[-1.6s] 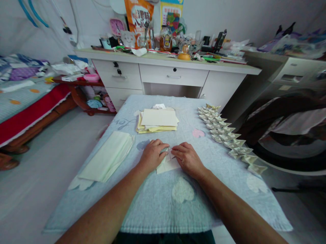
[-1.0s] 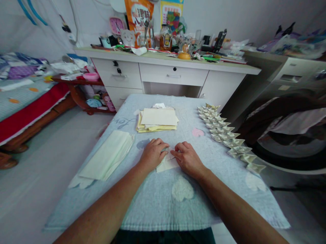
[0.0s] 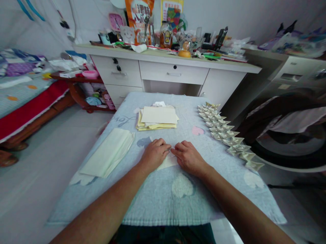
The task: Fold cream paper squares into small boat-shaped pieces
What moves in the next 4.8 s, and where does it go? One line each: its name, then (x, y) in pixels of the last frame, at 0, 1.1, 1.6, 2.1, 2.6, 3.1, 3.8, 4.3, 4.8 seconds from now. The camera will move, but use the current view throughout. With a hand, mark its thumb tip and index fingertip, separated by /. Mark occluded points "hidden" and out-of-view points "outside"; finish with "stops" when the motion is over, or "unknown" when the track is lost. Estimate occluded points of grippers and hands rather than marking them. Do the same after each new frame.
right hand: (177, 157)/(172, 153) (181, 161)/(174, 154) (180, 161)/(174, 154) (172, 164)/(170, 148) (171, 165)/(170, 148) (173, 164)/(171, 149) (178, 164)/(174, 149) (186, 167)/(182, 156) (185, 150)/(185, 151)

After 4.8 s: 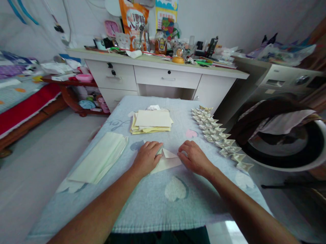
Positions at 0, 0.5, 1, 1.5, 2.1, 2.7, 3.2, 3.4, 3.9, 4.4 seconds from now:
folded cream paper sheet: (167, 161) (163, 163) (170, 151) (172, 149) (170, 153) (170, 153) (168, 169) (166, 169) (164, 163) (160, 162)
left hand: (161, 154)/(165, 146) (161, 153)/(165, 145) (161, 147)/(159, 150) (165, 149)/(162, 153) (161, 146)/(161, 151) (162, 147)/(160, 152) (165, 157)/(163, 161) (166, 155)/(166, 159) (164, 148)/(163, 153) (162, 148)/(160, 150)
right hand: (178, 153)/(179, 154) (171, 156)/(172, 155) (180, 143)/(180, 135) (170, 151)/(169, 149) (170, 153)/(167, 150) (170, 152)/(167, 150) (173, 152)/(173, 156) (169, 156)/(169, 159) (171, 152)/(173, 157) (178, 150)/(178, 151)

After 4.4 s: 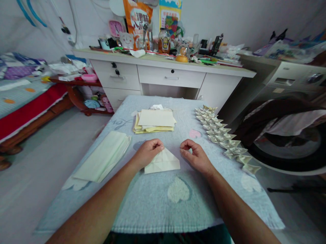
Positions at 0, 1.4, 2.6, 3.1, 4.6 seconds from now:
folded cream paper sheet: (163, 162) (166, 164) (170, 156) stops
left hand: (165, 147)/(163, 150) (164, 178)/(167, 161) (162, 168)/(164, 162) (163, 169)/(168, 159) (163, 158)/(165, 160)
right hand: (181, 150)/(182, 151) (171, 174)/(169, 162) (183, 162)/(178, 160) (174, 166)/(172, 159) (174, 158)/(171, 160)

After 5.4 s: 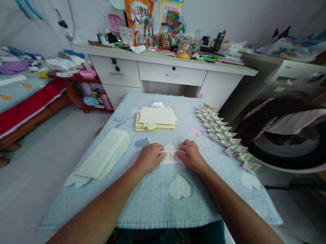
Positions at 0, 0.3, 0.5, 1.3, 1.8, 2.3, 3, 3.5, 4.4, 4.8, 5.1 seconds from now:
folded cream paper sheet: (170, 155) (171, 155) (170, 154) (170, 155) (169, 155) (166, 155) (170, 155) (169, 155) (179, 146) (183, 142) (172, 150)
left hand: (166, 153)/(163, 155) (165, 153)/(163, 154) (165, 154)/(163, 153) (158, 152)/(159, 149) (161, 154)/(165, 156) (160, 155)/(159, 153) (157, 155)/(160, 150) (164, 156)/(166, 146) unknown
right hand: (177, 152)/(178, 154) (177, 152)/(178, 154) (177, 152)/(178, 152) (180, 150)/(184, 153) (175, 154)/(175, 155) (169, 154)/(175, 151) (186, 150)/(186, 145) (177, 154)/(179, 150) (180, 147)/(179, 145) (187, 146)/(184, 144) (180, 154)/(173, 149)

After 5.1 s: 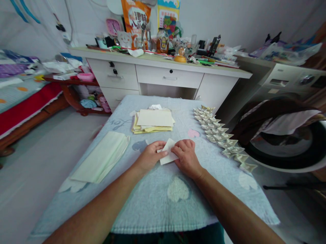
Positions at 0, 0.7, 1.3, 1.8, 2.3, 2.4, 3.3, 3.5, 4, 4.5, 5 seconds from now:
left hand: (170, 151)/(170, 145) (161, 158)/(166, 150) (167, 166)/(172, 156) (161, 166)/(170, 159) (161, 156)/(162, 158) (162, 155)/(162, 158) (158, 155)/(157, 156) (158, 155)/(158, 154) (157, 155)/(161, 156) (158, 155)/(167, 156) (160, 156)/(169, 158)
right hand: (177, 156)/(171, 152) (182, 161)/(172, 157) (187, 157)/(181, 155) (179, 160)/(178, 162) (178, 154)/(178, 156) (177, 153)/(177, 155) (177, 152)/(180, 154) (177, 152)/(180, 154) (178, 151)/(181, 153) (181, 151)/(183, 153) (177, 155)/(172, 154)

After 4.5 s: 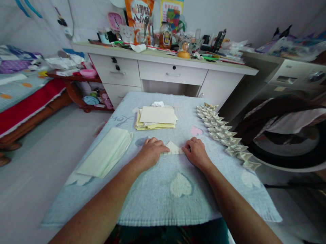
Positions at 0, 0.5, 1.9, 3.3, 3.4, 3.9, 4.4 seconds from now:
left hand: (161, 152)/(169, 153) (163, 153)/(172, 154) (161, 151)/(161, 148) (159, 153)/(159, 148) (158, 153)/(158, 148) (156, 152)/(159, 148) (167, 159)/(171, 150)
right hand: (184, 148)/(186, 150) (180, 152)/(175, 151) (167, 152)/(172, 148) (176, 151)/(183, 139) (180, 150)/(187, 138) (191, 148)/(194, 139) (176, 157)/(174, 148)

